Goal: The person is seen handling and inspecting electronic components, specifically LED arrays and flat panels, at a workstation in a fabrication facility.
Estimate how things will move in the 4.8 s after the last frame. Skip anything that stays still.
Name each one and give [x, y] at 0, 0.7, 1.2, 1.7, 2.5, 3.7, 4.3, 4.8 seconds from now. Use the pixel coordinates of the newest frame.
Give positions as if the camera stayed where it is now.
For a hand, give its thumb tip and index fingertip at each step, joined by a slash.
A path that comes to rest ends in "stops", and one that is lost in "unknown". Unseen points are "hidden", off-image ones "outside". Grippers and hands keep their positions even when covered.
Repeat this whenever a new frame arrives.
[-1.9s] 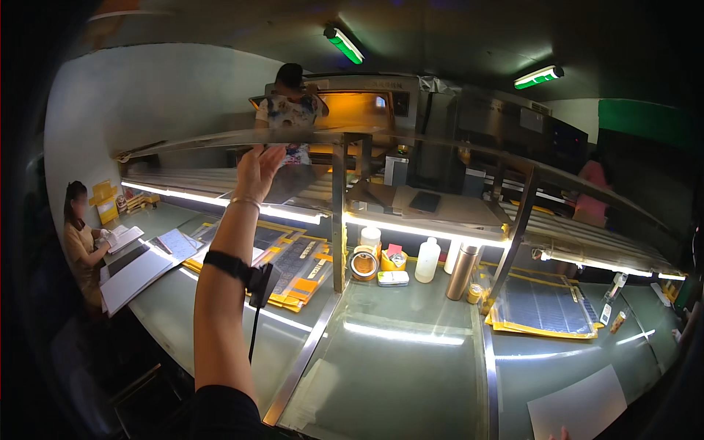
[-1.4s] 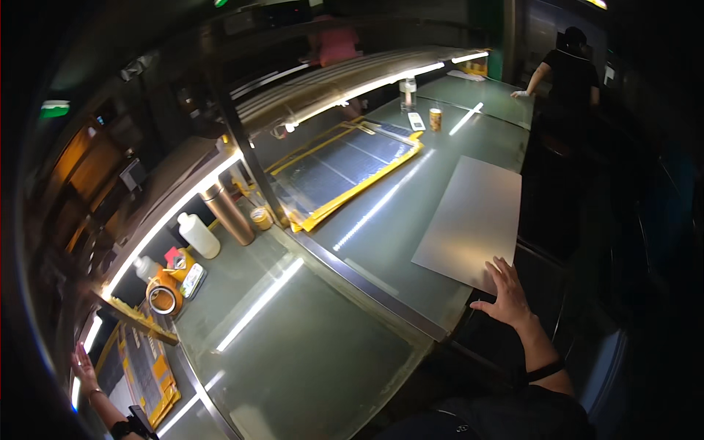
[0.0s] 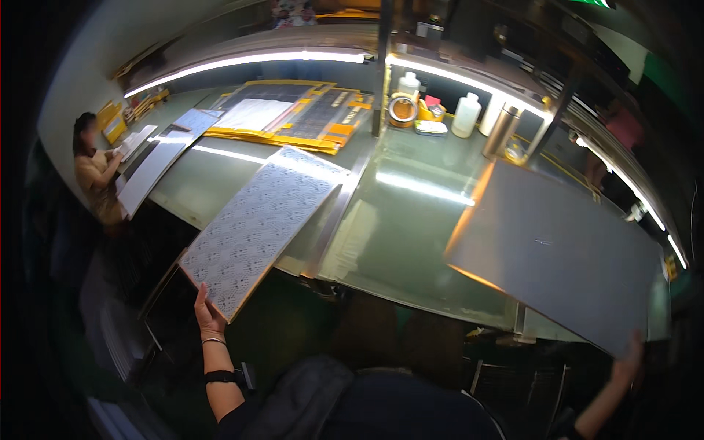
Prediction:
light blue copper-edged panel: [260, 225] [304, 197] [452, 244] [461, 232] [507, 276] outside outside outside
light blue copper-edged panel: [556, 251] [445, 253] [440, 246] stops
clear film with circular patterns: [260, 225] [304, 197] [452, 244] [461, 232] [382, 201] [335, 199] [354, 203] [361, 208]
left hand: [202, 287]/[207, 277] [230, 277]/[239, 263] [396, 306]/[394, 315] [422, 303]/[412, 296] [312, 201]/[313, 207] [243, 197]/[245, 193] [269, 188]/[272, 178] [280, 177]/[284, 161]
right hand: [629, 336]/[630, 324] [533, 272]/[535, 265] [458, 277]/[452, 268] [467, 276]/[451, 263] [539, 301]/[536, 293] outside outside outside

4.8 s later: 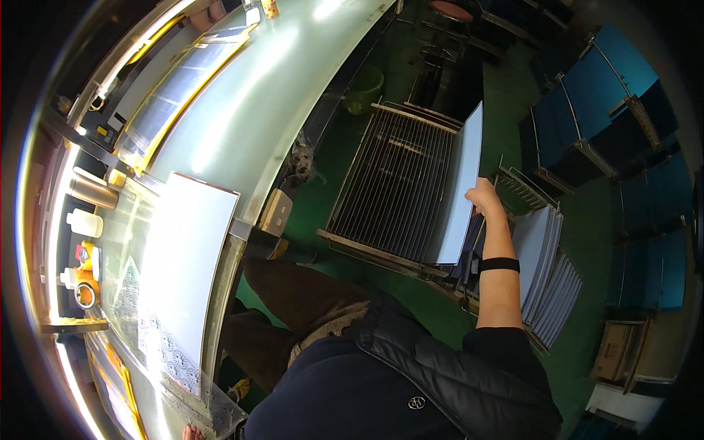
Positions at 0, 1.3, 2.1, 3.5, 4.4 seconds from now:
clear film with circular patterns: [165, 350] [203, 326] [95, 345] [175, 303] [184, 291]
left hand: [155, 427]/[145, 418] [235, 438]/[245, 439] unknown
right hand: [466, 193]/[469, 187] [248, 225]/[257, 230] [96, 256]/[95, 245] [210, 167]/[208, 162] [192, 180]/[183, 170]

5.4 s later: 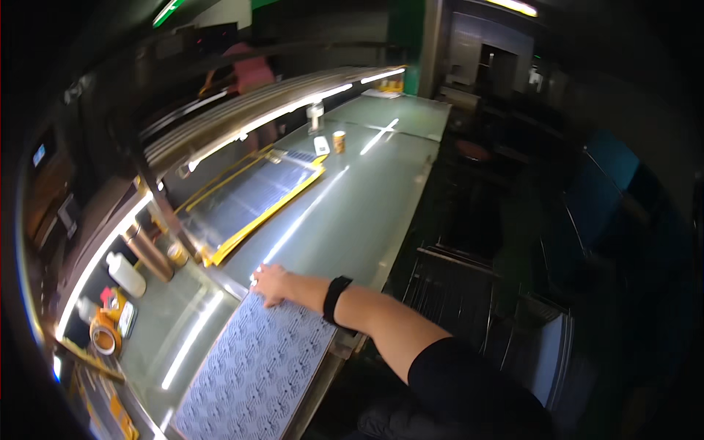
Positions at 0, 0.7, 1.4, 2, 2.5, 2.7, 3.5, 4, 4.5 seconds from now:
light blue copper-edged panel: [255, 368] [255, 368] [255, 368] [255, 368] [255, 368] [255, 368] [255, 368] [255, 368] [271, 405]
clear film with circular patterns: [255, 368] [249, 381] [250, 384] [254, 377] [254, 377] [257, 376] [255, 376] [237, 391] [262, 420]
left hand: outside [201, 439]/[181, 425] [190, 425]/[175, 417] [171, 419]/[169, 417] [176, 424]/[172, 419] [178, 424]/[170, 411] [195, 416]/[171, 409] outside outside
right hand: [267, 309]/[254, 292] [271, 307]/[261, 292] [279, 295]/[262, 277] [335, 319]/[305, 282] [336, 323]/[305, 287] [336, 322]/[308, 286] [271, 325]/[259, 297] [303, 318]/[292, 287] [326, 327]/[318, 316]

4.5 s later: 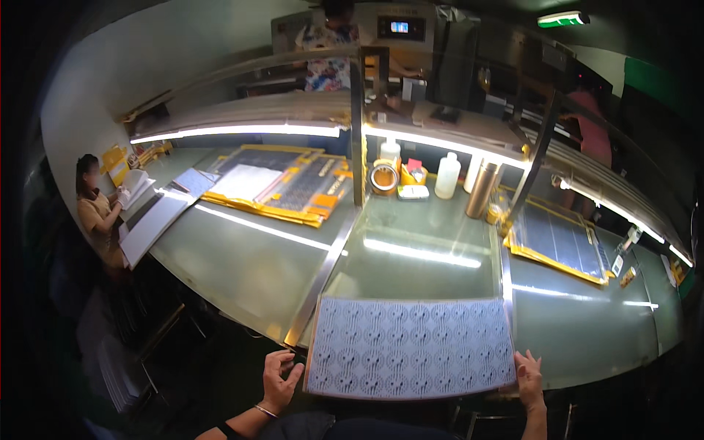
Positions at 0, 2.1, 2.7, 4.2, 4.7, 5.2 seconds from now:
left hand: [307, 370]/[300, 356] [286, 283]/[271, 270] [283, 286]/[271, 274] [279, 288]/[271, 279] [271, 283]/[264, 273] [258, 280]/[252, 270]
right hand: [521, 366]/[521, 354] [526, 346]/[527, 341] unknown

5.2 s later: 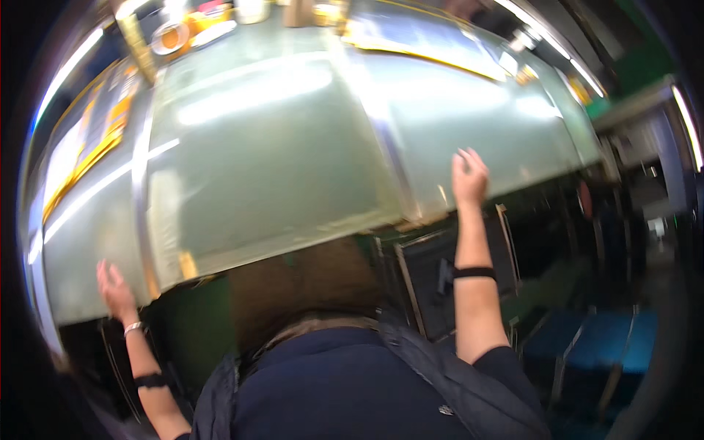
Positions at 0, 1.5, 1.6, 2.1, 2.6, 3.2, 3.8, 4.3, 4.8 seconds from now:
light blue copper-edged panel: hidden hidden hidden hidden [103, 227] [414, 170] [442, 170] [450, 168] [425, 183]
clear film with circular patterns: hidden hidden hidden hidden [103, 227] [414, 170] [442, 170] [449, 164] [445, 144]
right hand: [461, 157]/[464, 150] [471, 157]/[474, 154] [472, 161]/[476, 157] [471, 162]/[474, 158] [464, 152]/[467, 141] [403, 211]/[389, 201] [418, 215]/[404, 198] [408, 209]/[401, 188] [422, 204]/[413, 197]

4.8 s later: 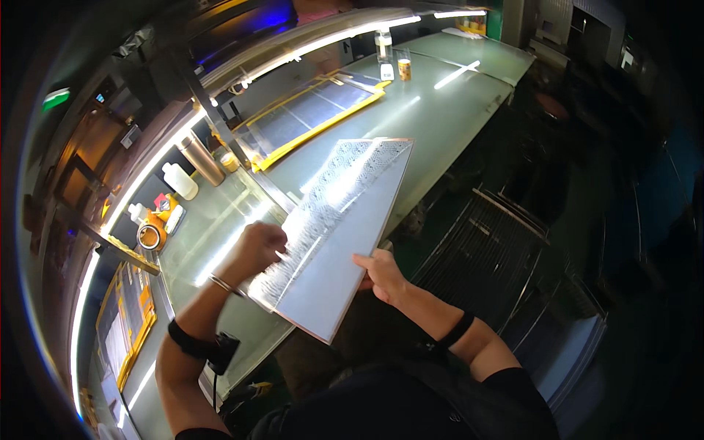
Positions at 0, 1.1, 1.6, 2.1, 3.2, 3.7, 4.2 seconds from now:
light blue copper-edged panel: [341, 242] [568, 235] [560, 293] [550, 292] [535, 280] hidden hidden
clear film with circular patterns: [324, 209] [238, 287] [223, 292] [217, 296] [215, 281] [217, 289] [216, 276]
left hand: [285, 249]/[283, 247] [177, 319]/[180, 321] [182, 339]/[183, 338] [181, 337]/[182, 336] [182, 338]/[183, 339] [183, 334]/[183, 336] [185, 287]/[184, 289]
right hand: [354, 257]/[348, 255] [577, 274]/[578, 267] [554, 320]/[556, 317] [544, 315]/[546, 312] [542, 297]/[541, 291] [559, 290]/[565, 291] [545, 381]/[561, 387]

